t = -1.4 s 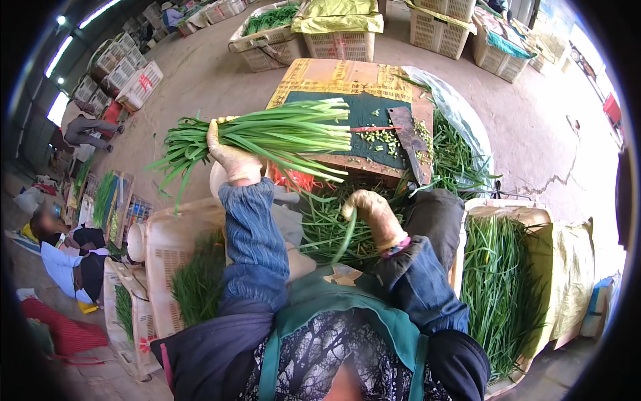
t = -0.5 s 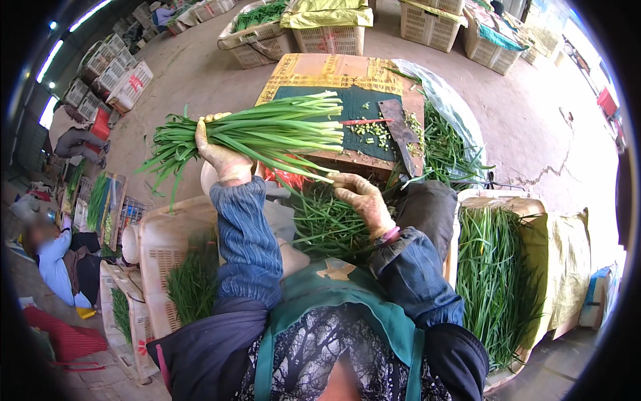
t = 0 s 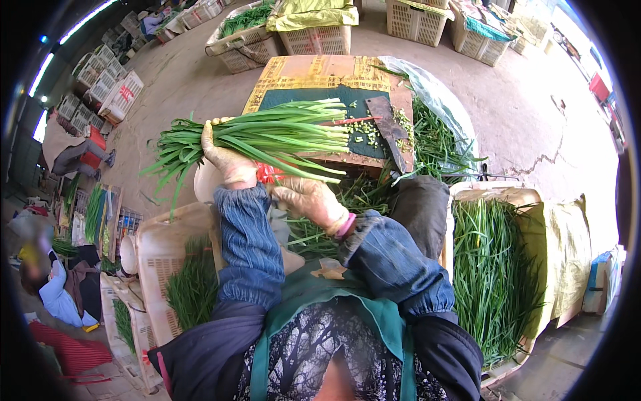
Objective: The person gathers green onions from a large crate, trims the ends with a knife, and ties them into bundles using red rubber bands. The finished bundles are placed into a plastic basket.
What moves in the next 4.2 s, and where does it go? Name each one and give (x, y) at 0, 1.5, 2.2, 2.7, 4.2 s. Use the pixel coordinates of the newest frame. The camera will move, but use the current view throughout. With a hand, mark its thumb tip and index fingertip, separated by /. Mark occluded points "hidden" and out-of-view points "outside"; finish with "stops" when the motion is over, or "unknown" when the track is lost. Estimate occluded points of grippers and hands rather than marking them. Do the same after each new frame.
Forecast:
bunch of green onions: (254, 137) (285, 154) (247, 145) (295, 98) (303, 99)
left hand: (208, 123)/(215, 122) (285, 123)/(298, 117) (224, 117)/(227, 114) (294, 73)/(300, 70) (312, 105)/(282, 94)
right hand: (275, 198)/(274, 194) (312, 162)/(308, 171) (370, 231)/(365, 224) (310, 155)/(332, 127) (436, 242)/(445, 222)

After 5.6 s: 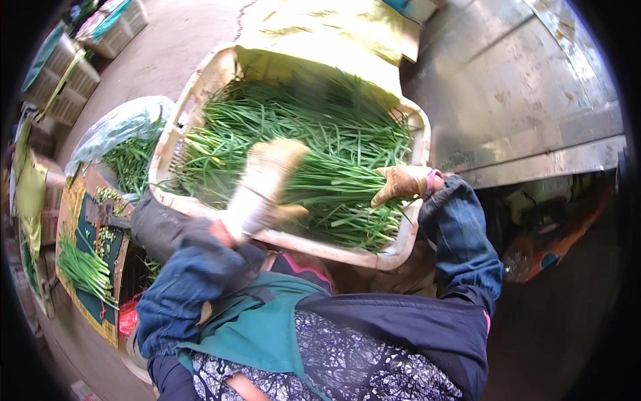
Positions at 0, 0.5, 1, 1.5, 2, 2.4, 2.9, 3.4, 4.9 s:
bunch of green onions: (325, 180) (297, 161) (206, 197) (63, 276) (81, 272) (76, 287) (44, 240) (53, 238) (91, 347)
left hand: (298, 209)/(307, 149) (322, 166)/(304, 118) (291, 171)/(289, 149) (103, 238)/(146, 240) (116, 281)/(123, 269) (88, 289)/(92, 276) (82, 281)/(71, 248) (74, 241)/(67, 225) (68, 364)/(68, 361)
right hand: (375, 205)/(374, 179) (263, 189)/(234, 160) (236, 157)/(228, 101) (91, 290)/(67, 291) (152, 328)/(149, 357) (95, 286)/(96, 260) (52, 257)/(50, 245) (56, 262)/(52, 245) (153, 281)/(135, 288)

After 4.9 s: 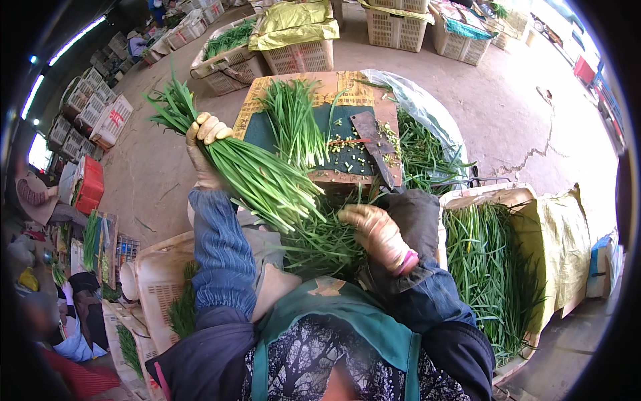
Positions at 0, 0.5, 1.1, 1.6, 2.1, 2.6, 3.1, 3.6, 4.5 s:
bunch of green onions: (243, 165) (241, 173) (243, 182) (241, 187) (249, 192) (220, 171) (218, 168) (235, 177) (238, 172)
left hand: (195, 125)/(198, 124) (188, 132)/(190, 134) (187, 155)/(191, 156) (183, 160)/(187, 162) (187, 156)/(191, 157) (153, 156)/(158, 155) (159, 162)/(166, 161) (171, 173)/(176, 171) (185, 161)/(185, 163)
right hand: (357, 231)/(344, 215) (348, 220)/(346, 216) (314, 220)/(306, 207) (313, 199)/(307, 195) (298, 183)/(263, 156) (346, 256)/(341, 238) (342, 250)/(339, 248) (310, 197)/(299, 192) (306, 197)/(300, 188)

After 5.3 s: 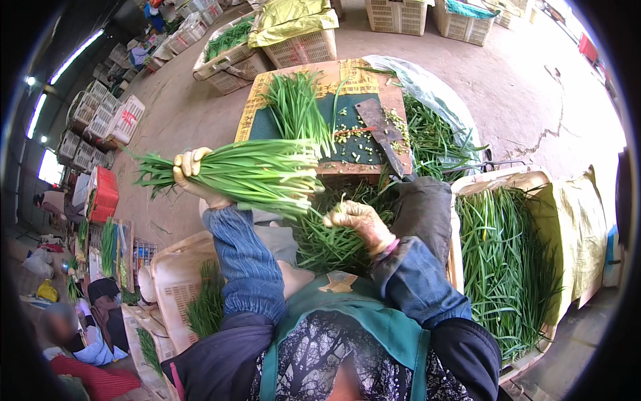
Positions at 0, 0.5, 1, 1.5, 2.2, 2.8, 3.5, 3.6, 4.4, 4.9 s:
bunch of green onions: (235, 172) (228, 175) (232, 175) (236, 175) (232, 157) (228, 138) (300, 155) (300, 156) (268, 163) (236, 158)
left hand: (176, 166)/(178, 168) (172, 171)/(174, 173) (180, 168)/(183, 168) (182, 161)/(185, 162) (187, 138)/(191, 138) (217, 113)/(220, 118) (301, 121)/(319, 109) (296, 123)/(316, 111) (253, 131)/(258, 128) (218, 131)/(221, 129)
right hand: (336, 216)/(330, 216) (326, 200)/(326, 206) (326, 207)/(332, 208) (316, 207)/(316, 204) (349, 213)/(349, 204) (324, 197)/(323, 194) (312, 167)/(301, 166) (308, 170)/(297, 172) (335, 196)/(332, 194) (376, 274)/(369, 271)

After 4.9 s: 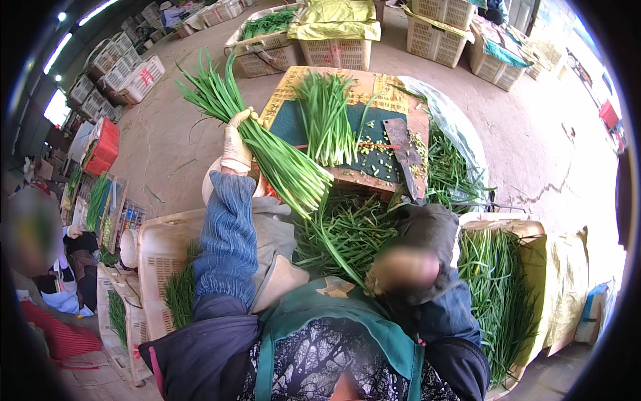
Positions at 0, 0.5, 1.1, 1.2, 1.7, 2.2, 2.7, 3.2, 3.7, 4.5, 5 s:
bunch of green onions: (262, 142) (272, 142) (312, 112) (326, 106) (322, 120) (324, 123) (316, 115) stops
bunch of green onions: hidden hidden hidden hidden hidden hidden hidden hidden (505, 321) (488, 312) (479, 229)
left hand: (250, 111)/(253, 110) (259, 109)/(263, 109) (311, 82)/(321, 82) (327, 74)/(337, 74) (318, 100)/(297, 98) (328, 123)/(304, 105) (303, 110)/(287, 105) (282, 114)/(273, 108) (291, 110)/(290, 102) (470, 328)/(465, 338) (448, 276)/(453, 285)
right hand: (376, 286)/(369, 282) (325, 216)/(325, 210) (335, 176)/(342, 162) (339, 159)/(349, 152) (333, 150)/(344, 149) (381, 200)/(386, 178) (491, 279)/(507, 270) (503, 324)/(522, 318) (489, 371)/(509, 364) (448, 334)/(461, 341) (467, 307)/(466, 290)

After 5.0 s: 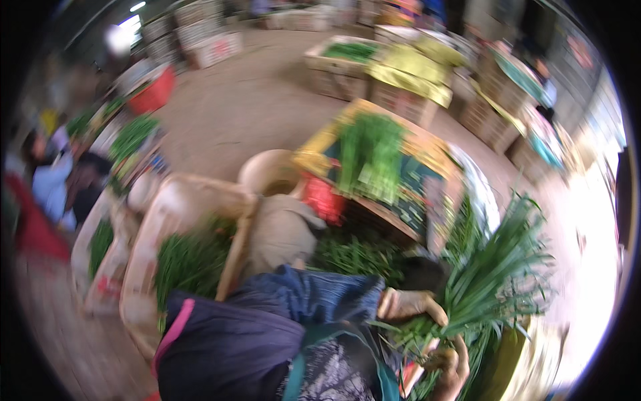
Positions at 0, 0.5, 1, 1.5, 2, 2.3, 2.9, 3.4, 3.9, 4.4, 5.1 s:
bunch of green onions: (476, 286) (389, 215) (386, 221) (429, 140) (428, 137) (368, 126) (269, 175) (256, 166) (258, 164) (253, 168) (253, 167)
left hand: (437, 319)/(437, 330) (384, 257)/(395, 262) (355, 274)/(373, 269) (400, 208)/(414, 152) (421, 179)/(427, 148) (370, 161)/(383, 147) (250, 142)/(262, 133) (222, 137)/(225, 133) (233, 138)/(235, 135) (226, 144)/(229, 134) (226, 151)/(228, 138)
right hand: (445, 351)/(448, 337) (400, 273)/(404, 254) (414, 239)/(391, 233) (418, 171)/(428, 157) (414, 167)/(417, 164) (354, 136)/(374, 105) (304, 238)/(294, 204) (352, 301)/(348, 282) (323, 225)/(316, 219) (334, 226)/(334, 203) (340, 221)/(341, 207)

